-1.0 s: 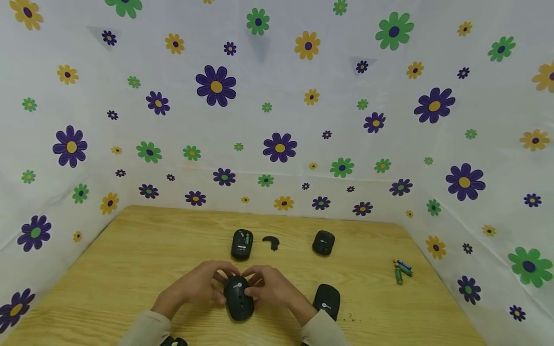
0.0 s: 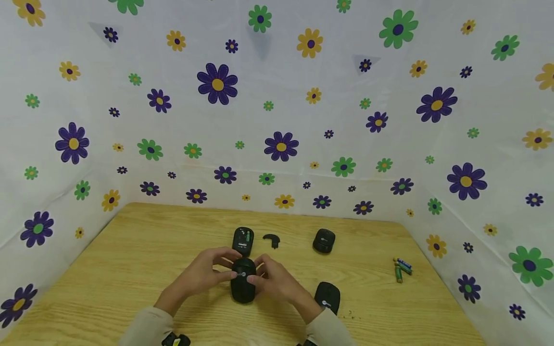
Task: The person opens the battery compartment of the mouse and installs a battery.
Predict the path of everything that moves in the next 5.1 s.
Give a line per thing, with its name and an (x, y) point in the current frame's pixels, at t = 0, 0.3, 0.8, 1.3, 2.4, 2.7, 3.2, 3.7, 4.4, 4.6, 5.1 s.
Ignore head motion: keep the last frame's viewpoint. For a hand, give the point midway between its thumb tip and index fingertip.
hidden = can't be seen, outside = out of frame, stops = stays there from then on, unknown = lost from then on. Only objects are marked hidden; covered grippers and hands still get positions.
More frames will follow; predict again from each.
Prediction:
black wireless mouse: (243, 281) (247, 272) (247, 267) (246, 268) (243, 272) (245, 271) (247, 272) (246, 276) stops
left hand: (243, 262) (242, 259) (248, 252) (252, 256) (249, 258) (250, 256) (249, 258) (248, 261) stops
right hand: (252, 269) (255, 263) (256, 257) (255, 258) (254, 257) (255, 255) (254, 256) (251, 260) stops

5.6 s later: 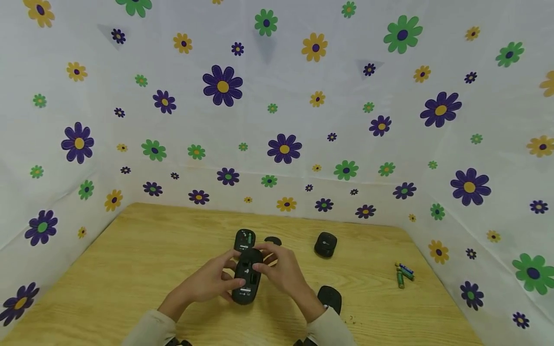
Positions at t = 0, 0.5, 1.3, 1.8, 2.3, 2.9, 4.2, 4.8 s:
black wireless mouse: (247, 281) (240, 279) (235, 275) stops
black curved battery cover: (254, 257) (269, 248) (270, 285) (270, 289) stops
left hand: (249, 265) (244, 265) (239, 262) (237, 261) stops
right hand: (256, 254) (270, 246) (271, 281) (272, 286) (272, 288) (278, 281) (350, 260) (382, 264)

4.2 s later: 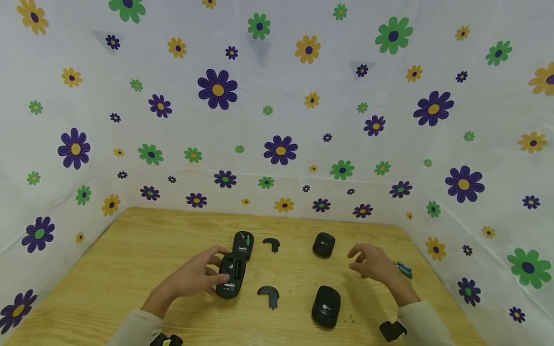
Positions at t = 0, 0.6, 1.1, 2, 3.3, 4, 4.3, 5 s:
green battery: hidden hidden hidden (398, 275) (389, 276) (355, 256) (341, 255) (316, 254)
right hand: (348, 259) (380, 262) (388, 266) (390, 267) (381, 264) (351, 249) (336, 248) (314, 246)

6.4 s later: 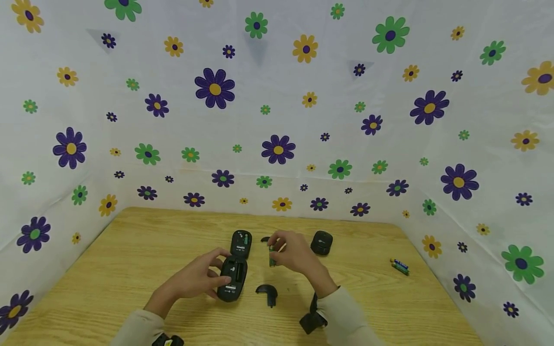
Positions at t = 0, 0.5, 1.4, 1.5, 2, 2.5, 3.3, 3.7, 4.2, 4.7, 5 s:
green battery: (272, 257) (258, 260) (243, 269) (242, 269) (241, 272) stops
right hand: (270, 249) (257, 252) (244, 258) stops

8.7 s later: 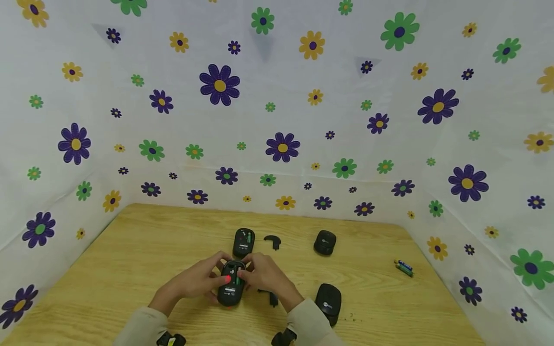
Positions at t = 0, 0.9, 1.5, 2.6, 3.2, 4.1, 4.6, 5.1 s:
left hand: (236, 268) (237, 271) (237, 272) (234, 270) (253, 249) (299, 238) (309, 236) (322, 237)
right hand: (241, 267) (240, 269) (241, 270) (242, 270) (272, 251) (321, 239) (328, 238) (330, 241)

